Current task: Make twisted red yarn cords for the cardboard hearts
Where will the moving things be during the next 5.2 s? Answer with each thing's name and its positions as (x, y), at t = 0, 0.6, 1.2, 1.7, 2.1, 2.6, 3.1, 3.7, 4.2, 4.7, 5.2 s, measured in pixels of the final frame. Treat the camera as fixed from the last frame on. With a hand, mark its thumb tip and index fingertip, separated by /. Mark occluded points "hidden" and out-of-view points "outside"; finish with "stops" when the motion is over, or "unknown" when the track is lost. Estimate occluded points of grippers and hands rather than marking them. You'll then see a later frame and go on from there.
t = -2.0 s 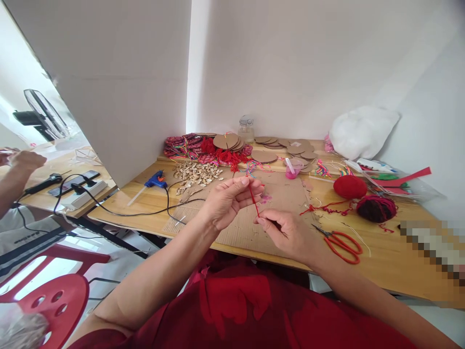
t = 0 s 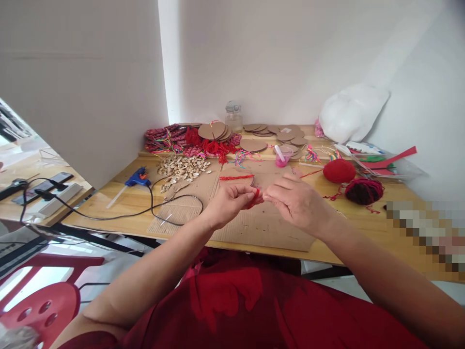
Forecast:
orange-handled scissors: (327, 229) (327, 229) (327, 229) (321, 223) (327, 226) (306, 221) (300, 214) (302, 218) (300, 221) (299, 222) (294, 222)
red yarn bundle: (255, 198) (257, 205) (250, 198) (253, 203) (260, 206) (266, 208) (269, 212) (271, 213) (274, 216) (268, 221) (267, 224)
left hand: (260, 194)/(262, 196) (262, 194)/(261, 196) (247, 183)/(250, 184) (255, 190)/(255, 194) (265, 196)/(263, 199) (270, 205)/(270, 205) (273, 208)/(274, 207) (278, 211)/(277, 209) (280, 215)/(280, 212) (278, 213)/(279, 212) (278, 218)/(279, 215)
right hand: (268, 197)/(270, 205) (276, 183)/(277, 191) (299, 182)/(297, 186) (321, 222)/(336, 231) (332, 235)/(342, 237) (295, 235)/(308, 242) (291, 231)/(305, 236) (290, 233)/(302, 235) (289, 236)/(304, 237) (286, 234)/(301, 240) (282, 237)/(297, 235)

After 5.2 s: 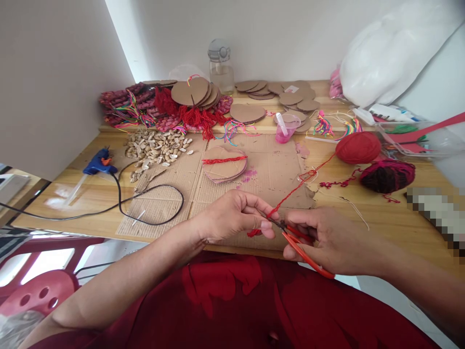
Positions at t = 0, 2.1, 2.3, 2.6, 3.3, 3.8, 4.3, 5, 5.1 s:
orange-handled scissors: (300, 243) (327, 222) (339, 222) (350, 226) (358, 231) stops
red yarn bundle: (262, 224) (184, 167) stops
red yarn strand: hidden (282, 197) (282, 197) (279, 197) (263, 214) (261, 214) (259, 212) (262, 213) (263, 213)
left hand: (275, 227)/(278, 219) (242, 199)/(240, 201) (267, 219)/(259, 214) (265, 214)/(262, 217) (262, 207)/(259, 214) (257, 207)/(258, 214) (260, 208)/(261, 217) (268, 204)/(268, 223) (268, 204)/(268, 223)
right hand: (279, 253)/(299, 245) (329, 224)/(327, 226) (341, 222)/(336, 221) (345, 221)/(338, 214) (269, 216)/(268, 220) (272, 217)/(270, 221) (271, 211)/(263, 213) (276, 212)/(268, 216) (276, 212)/(268, 216)

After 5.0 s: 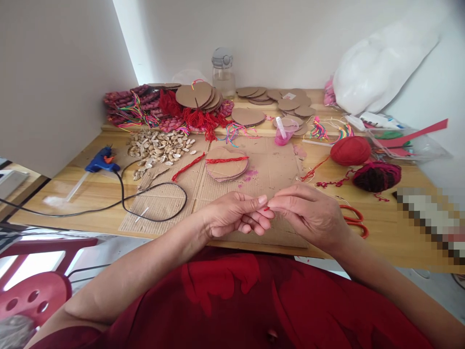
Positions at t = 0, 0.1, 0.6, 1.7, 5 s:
red yarn strand: (266, 207) (266, 207) (267, 210) (268, 167) hidden
left hand: (272, 199)/(271, 217) (272, 198)/(271, 217) (273, 201)/(272, 219) (244, 183)/(240, 190) unknown
right hand: (278, 206)/(271, 210) (279, 206)/(272, 210) (282, 205)/(272, 211) (318, 172)/(319, 168) (347, 156)/(353, 134)

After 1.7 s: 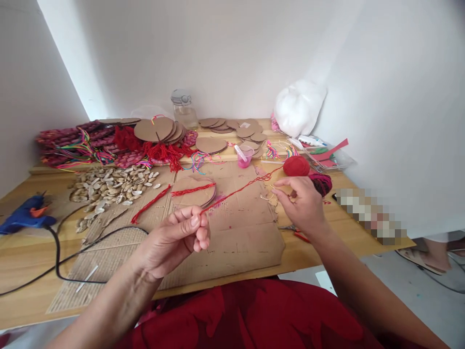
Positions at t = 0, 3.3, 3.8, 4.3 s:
red yarn ball: (296, 167) (294, 165) (287, 161) (279, 167)
right hand: (272, 191)/(273, 187) (294, 171)/(294, 154) (284, 166)/(287, 153) (272, 166)/(278, 160)

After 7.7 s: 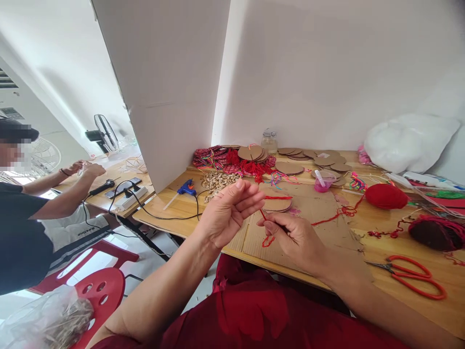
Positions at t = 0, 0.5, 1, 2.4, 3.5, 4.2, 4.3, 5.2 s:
red yarn strand: (263, 215) (269, 221) (274, 230) (278, 222) (282, 224) (286, 222) (290, 226) (293, 218)
left hand: (244, 180)/(246, 186) (259, 188)/(260, 191) (273, 202)/(271, 206) (275, 200)/(275, 203) (286, 217)/(285, 222) (287, 214)/(285, 216) (292, 223)/(289, 224) (297, 204)/(295, 206)
right hand: (265, 223)/(261, 230) (277, 234)/(281, 247) (285, 244)/(293, 259) (282, 234)/(280, 244) (293, 216)/(292, 226) (298, 232)/(302, 243) (299, 226)/(302, 238) (305, 227)/(302, 235)

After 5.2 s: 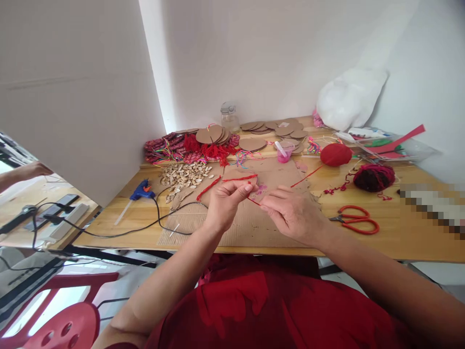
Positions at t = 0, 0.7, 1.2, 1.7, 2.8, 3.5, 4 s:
orange-handled scissors: (355, 219) (355, 219) (345, 223) (334, 227) (298, 242) stops
red yarn strand: (252, 200) (262, 204) (250, 212) (253, 219) (258, 221) (262, 222) (266, 223)
left hand: (253, 185)/(253, 187) (264, 192)/(261, 200) (253, 202)/(252, 210) (258, 209)/(258, 215) (265, 222)/(264, 221) (267, 224)/(267, 221) (270, 228)/(270, 224)
right hand: (266, 206)/(265, 215) (297, 186)/(293, 186) unknown

